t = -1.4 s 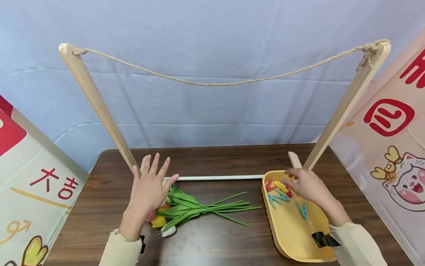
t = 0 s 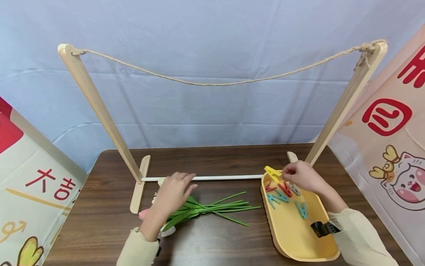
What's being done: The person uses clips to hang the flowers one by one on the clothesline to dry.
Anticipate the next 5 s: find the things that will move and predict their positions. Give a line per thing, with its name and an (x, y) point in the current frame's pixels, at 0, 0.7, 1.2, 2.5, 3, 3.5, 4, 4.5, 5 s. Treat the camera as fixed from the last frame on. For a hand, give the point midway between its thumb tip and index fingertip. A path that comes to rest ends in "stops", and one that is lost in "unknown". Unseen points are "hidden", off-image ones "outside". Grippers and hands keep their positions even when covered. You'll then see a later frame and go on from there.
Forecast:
yellow clothespin: (273, 174) (234, 188) (230, 178) (260, 166) (253, 168) (233, 159) (203, 132) (181, 93) (178, 70)
pink tulip: (189, 210) (189, 210) (189, 210) (190, 188) (170, 146) (161, 128) stops
left hand: (201, 180) (231, 186) (229, 182) (190, 192) (174, 155) (169, 138) (170, 133) stops
right hand: (285, 177) (246, 185) (244, 179) (272, 167) (265, 168) (245, 159) (216, 132) (195, 91) (194, 67)

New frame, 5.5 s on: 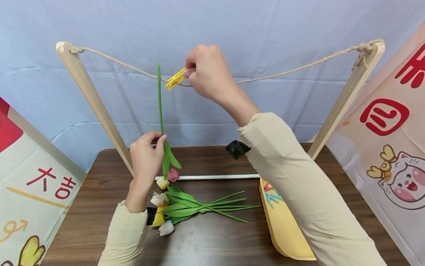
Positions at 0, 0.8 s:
yellow clothespin: (176, 79) (165, 82)
right hand: (192, 75) (181, 76)

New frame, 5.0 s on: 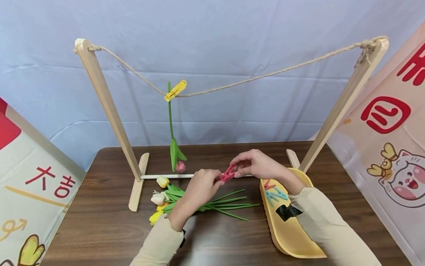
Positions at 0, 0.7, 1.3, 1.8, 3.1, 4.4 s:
red clothespin: (228, 174) (247, 167) (262, 160) (250, 157) (200, 80) (190, 93)
yellow tulip: (194, 208) (194, 207) (190, 175) (183, 149) (186, 127) (183, 130)
left hand: (229, 181) (206, 204) (192, 179) (187, 151) (190, 130) (189, 133)
right hand: (237, 170) (256, 165) (272, 158) (259, 156) (210, 76) (201, 88)

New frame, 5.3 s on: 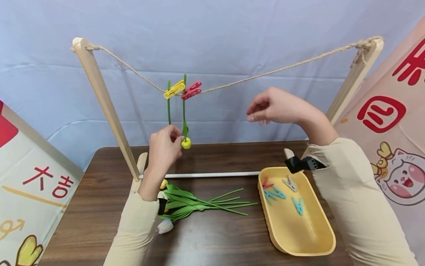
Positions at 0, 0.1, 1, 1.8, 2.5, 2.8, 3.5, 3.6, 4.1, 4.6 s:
light blue clothespin: (278, 193) (278, 193) (278, 193) (278, 177) (231, 177) (229, 176) (242, 171) (246, 170) (255, 171) (267, 167)
left hand: (187, 136) (188, 138) (191, 149) (200, 158) (232, 180) (229, 180) (212, 190) (208, 193) (204, 194) (200, 194)
right hand: (252, 119) (262, 130) (281, 188) (285, 172) (242, 171) (239, 173) (253, 169) (258, 168) (266, 168) (278, 165)

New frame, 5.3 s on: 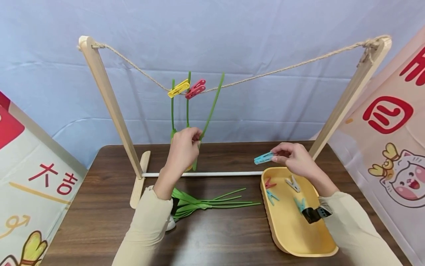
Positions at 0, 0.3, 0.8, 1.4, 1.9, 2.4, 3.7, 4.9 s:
light blue clothespin: (264, 158) (252, 138) (226, 92) (215, 83) (211, 90) stops
cream and yellow tulip: (205, 130) (204, 119) (204, 117) (202, 118) (202, 121) (202, 121) (206, 118) (206, 118)
light blue clothespin: (272, 197) (272, 197) (272, 197) (272, 197) (272, 197) (272, 197) (272, 197) (274, 181)
left hand: (206, 140) (206, 131) (205, 131) (203, 133) (203, 134) (203, 134) (201, 136) (202, 144)
right hand: (276, 155) (265, 136) (242, 90) (230, 76) (224, 83) (223, 85) (277, 165) (288, 180)

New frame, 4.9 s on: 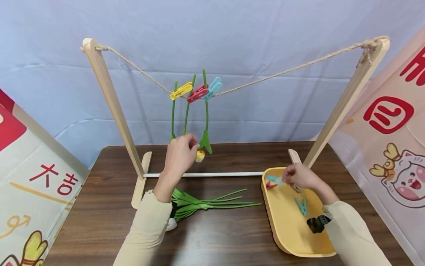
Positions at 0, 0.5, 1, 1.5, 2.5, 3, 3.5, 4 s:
light blue clothespin: (276, 180) (245, 171) (230, 164) (234, 163) (269, 168) (279, 167) (275, 165) (266, 150)
pale blush tulip: hidden (201, 203) (201, 203) (201, 203) (201, 203) (205, 172) (213, 129) (216, 125)
left hand: (204, 145) (239, 170) (230, 168) (234, 168) (208, 197) (201, 174) (214, 140) (218, 136)
right hand: (289, 180) (258, 167) (244, 166) (248, 163) (282, 167) (291, 166) (287, 164) (279, 149)

